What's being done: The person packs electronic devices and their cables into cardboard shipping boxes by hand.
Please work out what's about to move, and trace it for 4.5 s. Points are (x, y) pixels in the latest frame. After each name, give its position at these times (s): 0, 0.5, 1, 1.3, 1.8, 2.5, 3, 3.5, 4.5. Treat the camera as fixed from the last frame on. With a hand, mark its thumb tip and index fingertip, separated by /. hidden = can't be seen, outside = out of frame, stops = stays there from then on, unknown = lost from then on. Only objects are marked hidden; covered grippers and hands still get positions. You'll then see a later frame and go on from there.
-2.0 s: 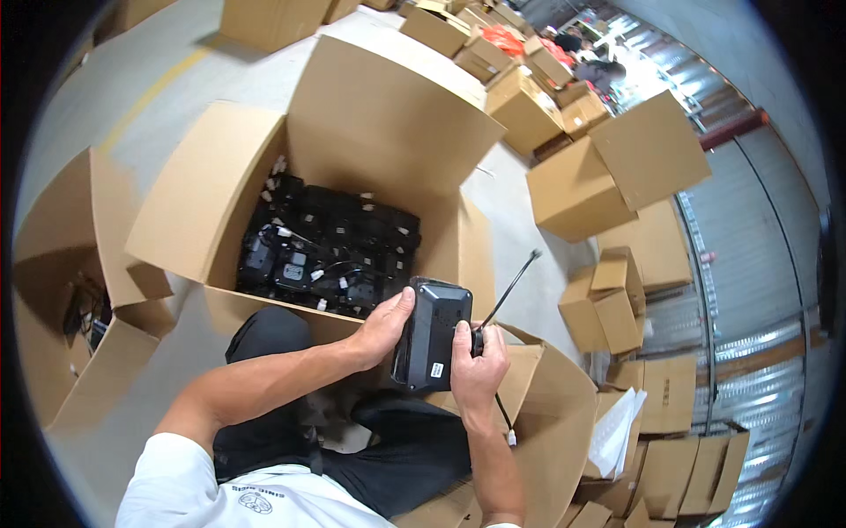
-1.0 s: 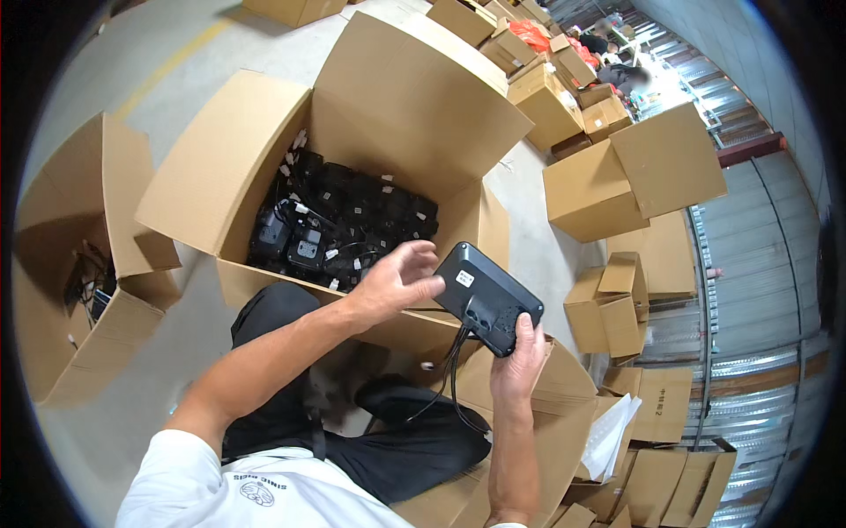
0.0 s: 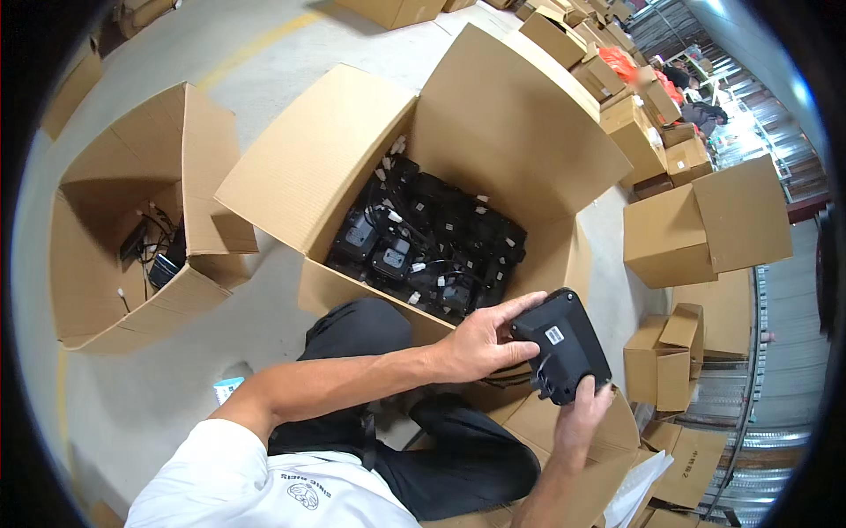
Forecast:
black display units with cables, stacked pair: (562, 345) (578, 244) (476, 238) (369, 271) stops
left hand: (535, 350)/(544, 295) (539, 268)/(570, 187) (364, 201)/(373, 168) (365, 203)/(372, 174) (361, 196)/(372, 174) (278, 163)/(282, 131) (296, 184)/(291, 148) (322, 207)/(307, 167) (579, 402)/(578, 381)
right hand: (593, 376)/(591, 352) (601, 323)/(650, 279) (500, 279)/(513, 241) (383, 275)/(387, 283) (438, 267)/(448, 276) (496, 462)/(501, 464) (485, 453)/(485, 460) (517, 485)/(525, 480) (618, 472)/(637, 467)

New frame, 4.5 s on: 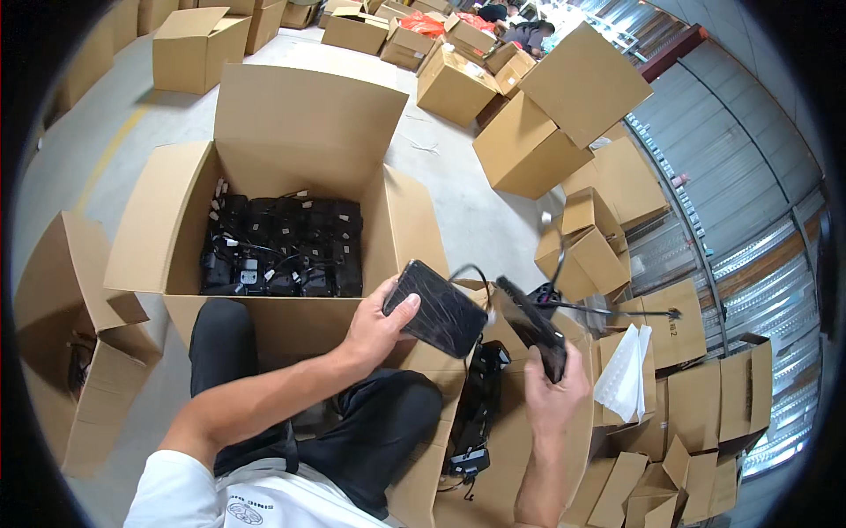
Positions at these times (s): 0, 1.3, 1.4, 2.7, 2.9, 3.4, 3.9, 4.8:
black display unit with cables: (436, 309) (423, 308) (428, 306) (286, 255) (290, 301) (276, 292) stops
black display unit with cables: (531, 327) (423, 332) (425, 329) (286, 259) (289, 308) (275, 298) hidden hidden
left hand: (421, 302)/(422, 287) (367, 274)/(396, 282) (364, 273)/(381, 266) (193, 253)/(190, 238) (195, 258)/(191, 246) (192, 256)/(193, 248) (163, 248)/(162, 243) (172, 251)/(170, 250)
right hand: (533, 356)/(554, 340) (453, 352)/(469, 323) (452, 350)/(473, 316) (316, 264)/(320, 241) (299, 301)/(305, 300) (324, 286)/(334, 276) (470, 406)/(470, 414) (457, 429)/(455, 425)

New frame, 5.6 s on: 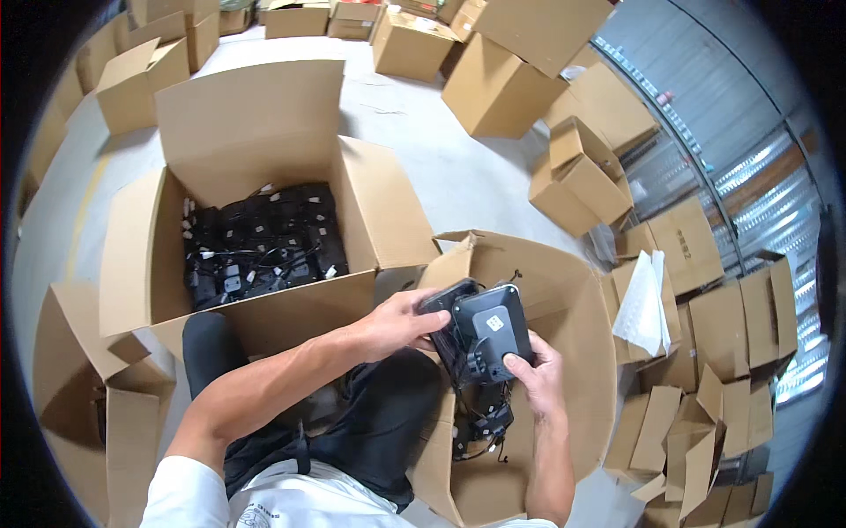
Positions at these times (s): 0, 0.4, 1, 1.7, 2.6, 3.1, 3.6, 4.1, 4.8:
black display unit with cables: (452, 330) (435, 288) (426, 287) (407, 270) (322, 102) (328, 308) (302, 313) (298, 279) hidden
black display unit with cables: (496, 330) (582, 290) (412, 298) (387, 263) (267, 97) (312, 304) (288, 309) hidden hidden
left hand: (450, 315)/(459, 300) (397, 300)/(405, 272) (364, 282)/(382, 267) (349, 276)/(355, 223) (272, 209)/(270, 173) (278, 321)/(281, 296) (264, 314)/(268, 299) (216, 323)/(218, 317) (208, 280)/(206, 282)
right hand: (510, 354)/(514, 330) (580, 305)/(569, 288) (442, 339)/(466, 304) (447, 256)/(414, 259) (270, 138)/(303, 100) (345, 289)/(339, 278) (311, 291)/(302, 281) (511, 280)/(514, 270) (427, 395)/(435, 391)

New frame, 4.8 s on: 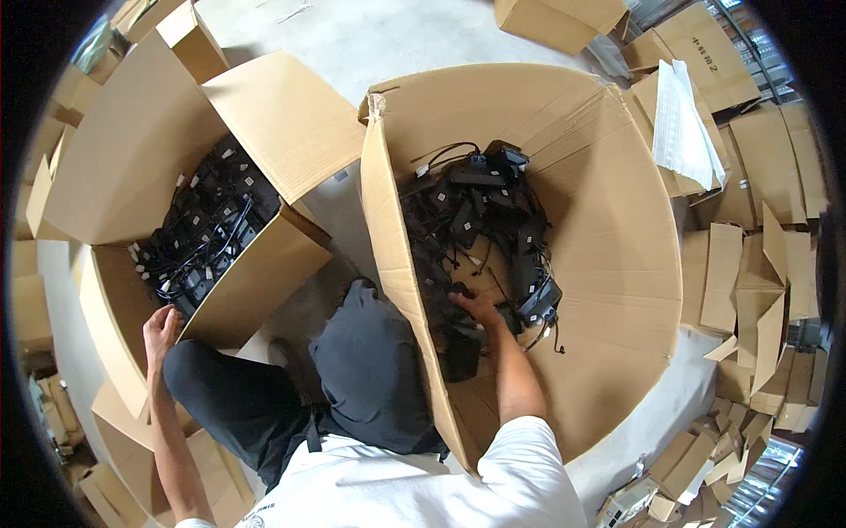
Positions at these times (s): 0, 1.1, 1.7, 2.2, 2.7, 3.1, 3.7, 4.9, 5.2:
black display unit with cables: hidden (561, 287) (382, 321) (171, 270) (133, 308) (145, 350) (135, 340) (189, 358) (126, 342)
black display unit with cables: hidden (567, 199) (400, 138) (344, 111) (195, 357) (184, 341) (164, 328) (212, 333) (148, 310)
left hand: (171, 310)/(175, 309) (169, 298)/(173, 283) (411, 340)/(397, 262) (192, 283)/(195, 262) (143, 310)/(144, 287) (151, 337)/(162, 296) (171, 352)/(190, 306) (225, 392)/(241, 363) (132, 338)/(136, 300)
right hand: (449, 293)/(460, 281) (608, 209)/(588, 225) (502, 172)/(487, 143) (452, 92)/(440, 58) (176, 351)/(156, 266) (130, 281)/(123, 223) (197, 343)/(162, 337) (190, 293)/(206, 255) (161, 331)/(173, 270)

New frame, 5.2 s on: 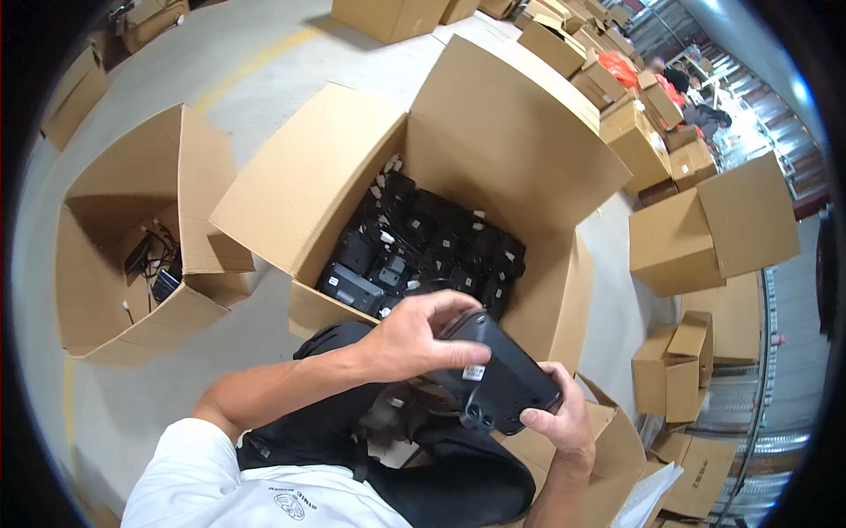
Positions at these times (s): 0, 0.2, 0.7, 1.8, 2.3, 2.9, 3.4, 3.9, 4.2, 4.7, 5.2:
black display unit with cables: (500, 372) (488, 281) (402, 181) (394, 185) stops
black display unit with cables: (504, 363) (497, 277) (406, 189) hidden hidden hidden hidden hidden hidden hidden hidden
black display unit with cables: hidden hidden hidden hidden hidden hidden (548, 441) (596, 478) (542, 453) (529, 410) (546, 395)
black display unit with cables: hidden hidden hidden hidden hidden (552, 428) (568, 454) (641, 505) (654, 467) (575, 435) (572, 419)
left hand: (480, 356)/(479, 315) (450, 278)/(450, 257) (422, 297)/(406, 268) (435, 301)/(434, 294) (414, 294)/(409, 287) (423, 309)/(415, 299) (435, 321)/(434, 313) (585, 485)/(601, 465) (559, 475)/(563, 451) (541, 408)/(547, 382) (521, 444)/(529, 390)
right hand: (522, 408)/(527, 366) (533, 318)/(521, 297) (401, 190)/(398, 201) (580, 481)/(574, 479) (527, 452)/(546, 445) (541, 436)/(544, 434) (554, 467)/(562, 465) (620, 524)/(622, 509) (642, 490)/(644, 482) (618, 445)/(592, 434) (536, 440)/(596, 432)

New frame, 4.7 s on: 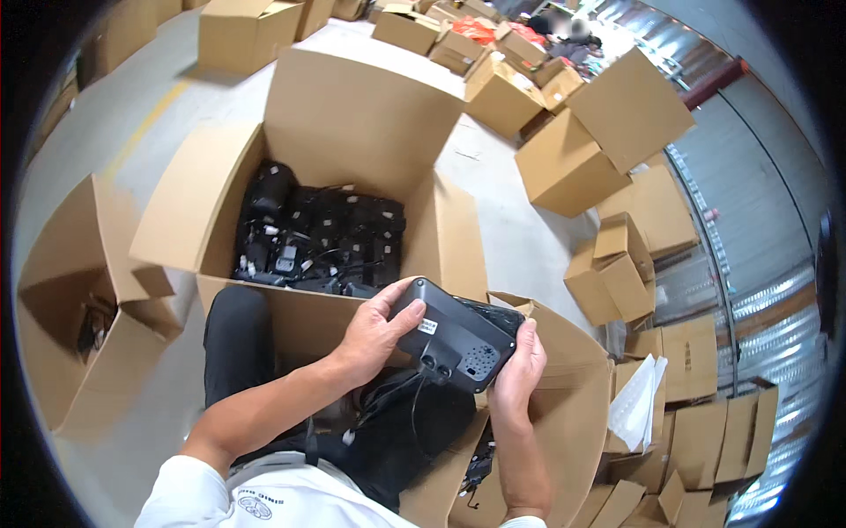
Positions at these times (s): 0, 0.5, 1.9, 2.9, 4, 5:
black display unit with cables: (449, 337) (453, 312) (409, 162) (293, 192) stops
black display unit with cables: (478, 325) (459, 303) (388, 142) hidden hidden hidden
left hand: (421, 301)/(426, 282) (401, 328)/(404, 290) (354, 229)/(368, 232) (257, 175)/(278, 184) (345, 319)/(347, 295) (538, 342)/(535, 331)
right hand: (535, 323)/(503, 323) (436, 338)/(487, 306) (430, 161)/(418, 161) (332, 206)/(344, 214) (478, 385)/(497, 372) (559, 398)/(590, 359)

